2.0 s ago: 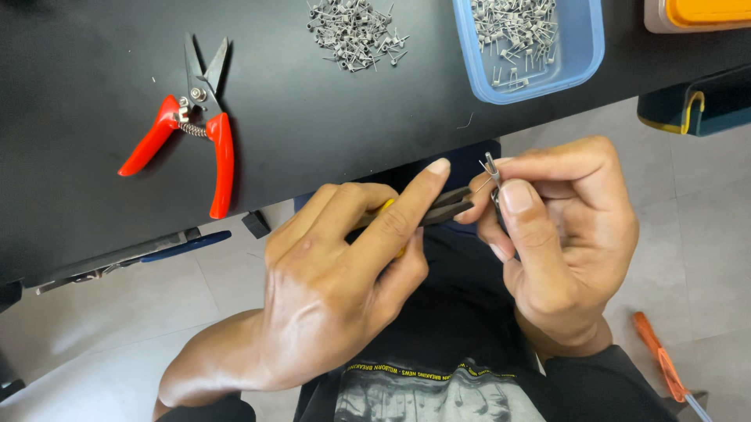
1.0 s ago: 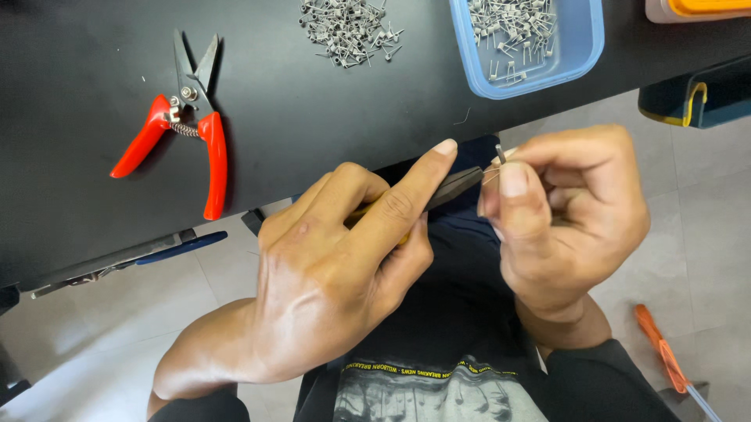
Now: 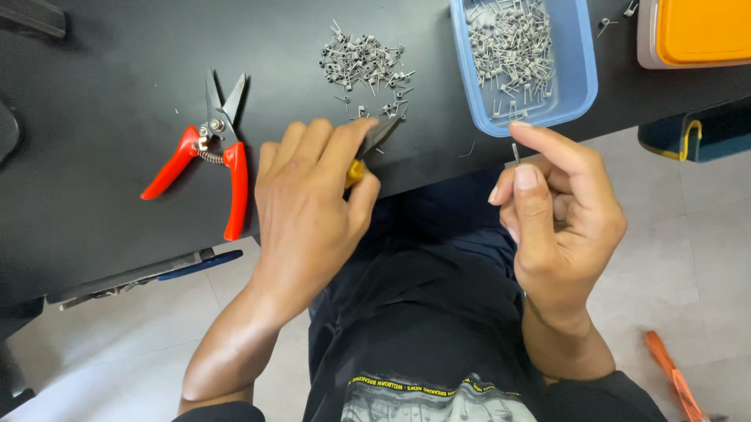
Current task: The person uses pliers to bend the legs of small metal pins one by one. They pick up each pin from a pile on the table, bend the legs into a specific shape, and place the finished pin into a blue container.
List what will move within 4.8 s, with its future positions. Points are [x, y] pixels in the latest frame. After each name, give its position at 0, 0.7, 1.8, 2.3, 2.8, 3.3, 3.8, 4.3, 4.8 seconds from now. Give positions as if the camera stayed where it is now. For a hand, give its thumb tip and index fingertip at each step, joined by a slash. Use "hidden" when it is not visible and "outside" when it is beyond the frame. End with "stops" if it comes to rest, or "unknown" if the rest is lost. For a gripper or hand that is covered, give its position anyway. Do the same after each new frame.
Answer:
yellow-handled pliers: [363, 158] [333, 184] [414, 239] [409, 248] [415, 236] [424, 256] [423, 234] [332, 179] [339, 193]
thin metal rod tool with black handle: [520, 170] [410, 192] [479, 203] [498, 245] [486, 228] [505, 236] [502, 211] [540, 150] [411, 205]
small coiled metal pin: hidden [388, 174] [470, 192] [486, 219] [480, 206] [499, 218] [491, 198] hidden hidden
left hand: [356, 172]/[371, 128] [378, 176]/[376, 176] [408, 235]/[425, 195] [408, 239]/[436, 208] [406, 227]/[438, 201] [420, 242]/[451, 217] [407, 221]/[439, 191] [336, 174]/[346, 154] [378, 188]/[375, 188]
right hand: [526, 164]/[517, 132] [414, 190]/[414, 184] [481, 200]/[486, 183] [500, 219]/[491, 221] [495, 216]/[497, 206] [509, 212]/[498, 222] [498, 206]/[512, 198] [547, 145]/[545, 106] [418, 203]/[414, 199]

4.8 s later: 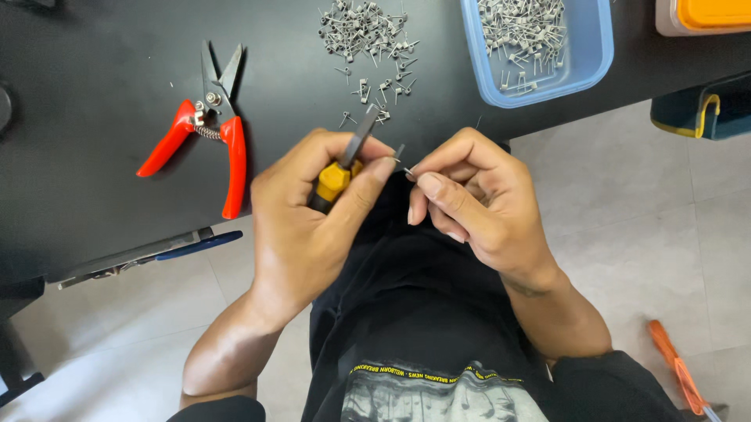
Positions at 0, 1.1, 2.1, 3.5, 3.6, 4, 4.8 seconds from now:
yellow-handled pliers: [344, 168] [410, 217] [437, 215] [405, 213] [371, 198] [366, 147] [382, 203]
thin metal rod tool with black handle: [418, 182] [479, 182] [503, 205] [525, 192] [528, 169] [492, 151] [452, 203]
small coiled metal pin: [398, 162] [467, 171] [497, 182] [517, 181] [523, 163] hidden hidden
small coiled metal pin: hidden [372, 135] [372, 135] [372, 135] [372, 135] [393, 152] [442, 193]
left hand: [384, 162]/[382, 162] [414, 213]/[430, 168] [429, 208]/[457, 172] [392, 205]/[427, 170] [370, 177]/[384, 140] [363, 151]/[362, 135] [429, 201]/[429, 197]
right hand: [425, 180]/[422, 176] [479, 178]/[487, 167] [516, 190]/[512, 183] [534, 178]/[538, 185] [541, 152]/[547, 170] [495, 149]/[484, 119] [452, 199]/[441, 173]

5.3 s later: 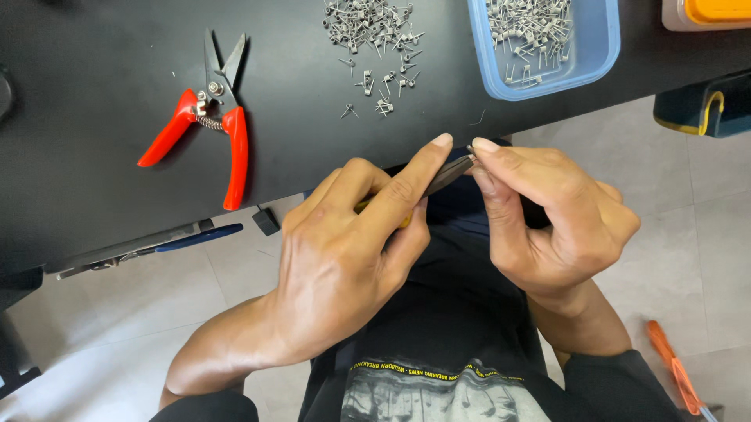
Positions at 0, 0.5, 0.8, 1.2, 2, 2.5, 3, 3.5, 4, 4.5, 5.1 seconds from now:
yellow-handled pliers: [418, 197] [427, 220] [422, 217] [430, 211] [440, 214] [419, 215] [331, 117] [403, 187] [409, 181] [418, 203] [421, 212]
thin metal rod tool with black handle: [485, 169] [504, 206] [504, 208] [518, 202] [524, 206] [534, 185] [506, 123] [444, 153] [495, 148] [499, 161] [503, 192]
small coiled metal pin: [474, 158] [497, 182] [495, 182] [514, 176] [522, 181] [530, 176] hidden hidden hidden hidden hidden
small coiled metal pin: [349, 108] [349, 108] [349, 108] [349, 108] [349, 108] [349, 108] [388, 115] [433, 124] [484, 134] [489, 150] [495, 169]
left hand: [410, 192]/[438, 144] [423, 209]/[451, 170] [422, 206]/[452, 167] [428, 205]/[459, 171] [428, 197]/[469, 165] [416, 200]/[453, 169] [356, 111]/[336, 103] [419, 153]/[418, 125] [421, 172]/[434, 121] [427, 194]/[441, 144] [435, 201]/[446, 156]
right hand: [484, 162]/[490, 148] [513, 185]/[512, 177] [515, 189]/[506, 185] [537, 189]/[534, 183] [534, 174]/[521, 182] [545, 173]/[548, 181] [510, 122]/[504, 81] [457, 155]/[431, 114] [495, 138]/[494, 123] [497, 158]/[508, 141] [515, 174]/[507, 166]

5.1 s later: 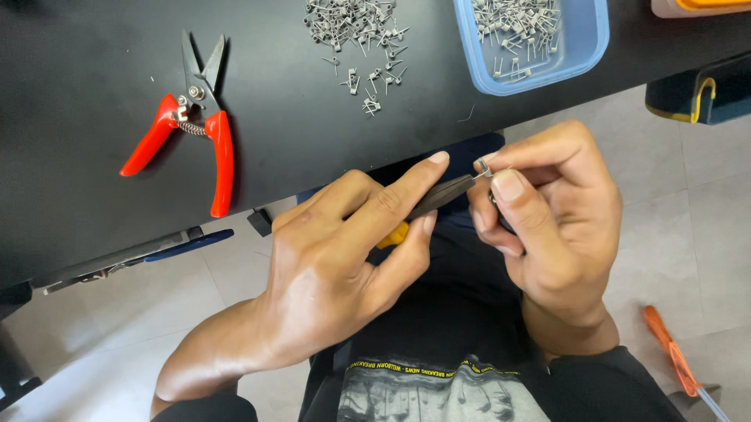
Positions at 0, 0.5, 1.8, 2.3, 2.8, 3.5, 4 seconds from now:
yellow-handled pliers: [410, 218] [430, 212] [364, 186] [347, 122] [339, 170] [404, 200] [406, 217]
thin metal rod tool with black handle: [493, 196] [505, 203] [552, 143] [472, 136] [421, 172] [477, 158] [506, 201]
small coiled metal pin: [485, 171] [500, 177] [547, 137] hidden hidden hidden hidden
small coiled metal pin: hidden hidden hidden hidden [409, 159] [469, 146] [494, 179]
left hand: [424, 206]/[433, 161] [430, 198]/[459, 164] [373, 160]/[388, 123] [360, 115]/[346, 109] [398, 164]/[388, 168] [407, 192]/[426, 140] [424, 211]/[450, 168]
right hand: [504, 177]/[496, 168] [521, 190]/[520, 180] [566, 135]/[567, 152] [477, 136]/[463, 109] [421, 173]/[423, 153] [480, 157]/[491, 143] [511, 175]/[499, 182]

